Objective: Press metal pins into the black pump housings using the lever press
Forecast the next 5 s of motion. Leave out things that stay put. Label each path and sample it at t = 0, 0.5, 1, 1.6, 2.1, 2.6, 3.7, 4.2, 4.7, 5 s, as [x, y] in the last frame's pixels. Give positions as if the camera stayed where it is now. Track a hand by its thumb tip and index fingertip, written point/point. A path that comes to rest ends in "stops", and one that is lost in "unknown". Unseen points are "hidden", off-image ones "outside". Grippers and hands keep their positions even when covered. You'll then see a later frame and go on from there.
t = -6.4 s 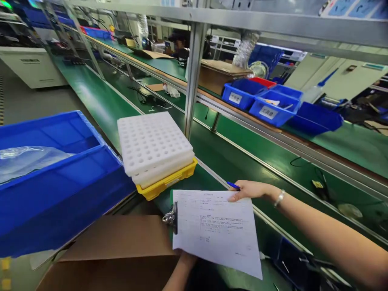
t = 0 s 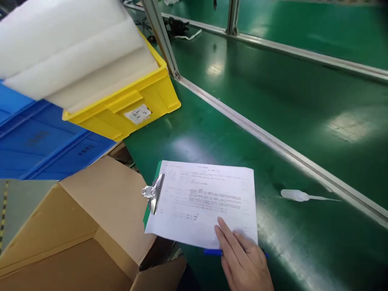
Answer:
green clipboard with printed forms: [202, 205] [202, 205] [202, 205] [197, 194] [196, 205] outside outside outside outside outside
blue ballpoint pen: [227, 253] [231, 246] [209, 246] outside outside outside outside outside outside outside
small white paper slip: [229, 220] [229, 220] [208, 244] outside outside outside outside outside outside outside
blue pen cap: [212, 252] [213, 245] [204, 248] outside outside outside outside outside outside outside
right hand: [227, 250]/[215, 230] [217, 247]/[213, 226] [213, 243]/[213, 233] outside outside outside outside outside outside outside

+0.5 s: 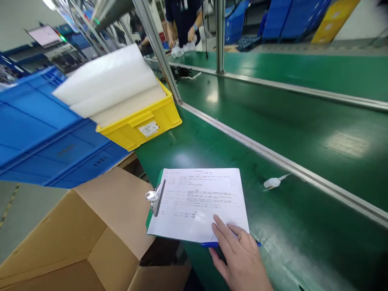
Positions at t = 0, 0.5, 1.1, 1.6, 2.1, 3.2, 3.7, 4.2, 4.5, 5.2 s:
green clipboard with printed forms: [199, 205] [199, 205] [195, 195] [194, 203] [217, 277] outside outside outside outside outside
blue ballpoint pen: [227, 244] [206, 247] outside outside outside outside outside outside outside outside
small white paper slip: [219, 213] [204, 237] outside outside outside outside outside outside outside outside
blue pen cap: [210, 244] [202, 250] outside outside outside outside outside outside outside outside
right hand: [214, 248]/[210, 225] [211, 244]/[211, 234] outside outside outside outside outside outside outside outside

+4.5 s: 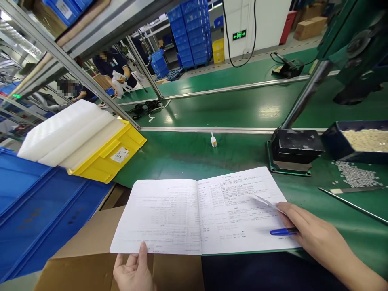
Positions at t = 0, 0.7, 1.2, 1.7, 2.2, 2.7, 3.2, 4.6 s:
blue ballpoint pen: [286, 231] [284, 234] [283, 234] [282, 232] [281, 231] [278, 226] [278, 194] [294, 199]
small white paper slip: [267, 203] [264, 206] [266, 206] [265, 206] [262, 206] [256, 212] [251, 211] [251, 211]
blue pen cap: [279, 232] [278, 235] [277, 234] [276, 233] [274, 232] [272, 226] [270, 190] [310, 228]
left hand: [146, 239]/[131, 240] [171, 245]/[175, 227] [214, 239]/[207, 211] [219, 239]/[203, 211] [220, 244]/[204, 212] [215, 240]/[198, 209] [210, 227]/[191, 202] [255, 222]/[261, 218]
right hand: [301, 223]/[279, 210] [289, 218]/[271, 207] [290, 218]/[272, 208] [288, 217]/[271, 208] [293, 218]/[270, 207] [292, 212]/[267, 196] [268, 192]/[278, 196] [287, 183]/[279, 193]

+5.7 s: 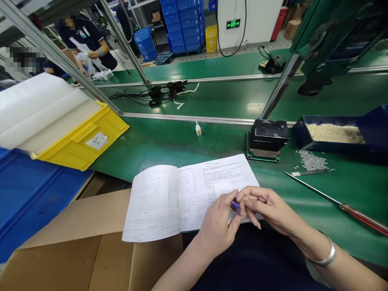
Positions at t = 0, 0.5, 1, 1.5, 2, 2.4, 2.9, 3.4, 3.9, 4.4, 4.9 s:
blue ballpoint pen: [237, 207] [242, 191] [242, 178] [240, 189] [237, 189] [243, 192] [239, 191] [239, 191] [241, 189] [244, 189] [241, 191]
blue pen cap: [235, 206] [233, 207] [232, 209] stops
left hand: [241, 213]/[239, 195] [233, 209]/[233, 216] [228, 212]/[225, 211] [224, 215]/[223, 209] [225, 216]/[224, 207] [225, 217]/[222, 209] [226, 216]/[224, 206] [225, 216]/[223, 207] [224, 217]/[223, 208] [226, 216]/[224, 207] [227, 215]/[224, 207]
right hand: [243, 200]/[239, 202] [236, 194]/[236, 201] [221, 176]/[221, 176] [217, 185]/[223, 188] [216, 186]/[222, 190] stops

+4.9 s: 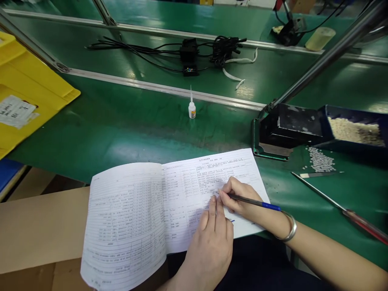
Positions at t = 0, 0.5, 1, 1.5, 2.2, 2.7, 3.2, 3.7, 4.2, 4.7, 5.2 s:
blue ballpoint pen: [250, 201] [253, 202] [254, 201] [249, 200] [263, 197] [256, 199] [259, 200] [254, 199] [257, 196] stops
right hand: [220, 193]/[227, 195] [220, 194]/[227, 198] [221, 193]/[229, 196] [221, 193]/[229, 195] [227, 191]/[234, 195] [226, 192]/[232, 195] [225, 194]/[231, 196] [224, 191]/[231, 194] [225, 190]/[233, 193] stops

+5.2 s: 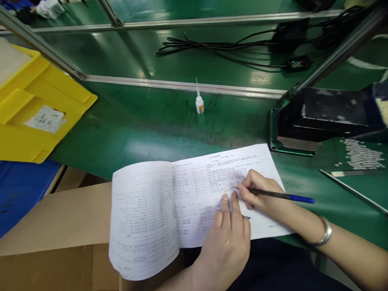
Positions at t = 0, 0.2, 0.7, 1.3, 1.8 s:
blue ballpoint pen: [275, 195] [277, 196] [286, 199] [283, 199] [281, 196]

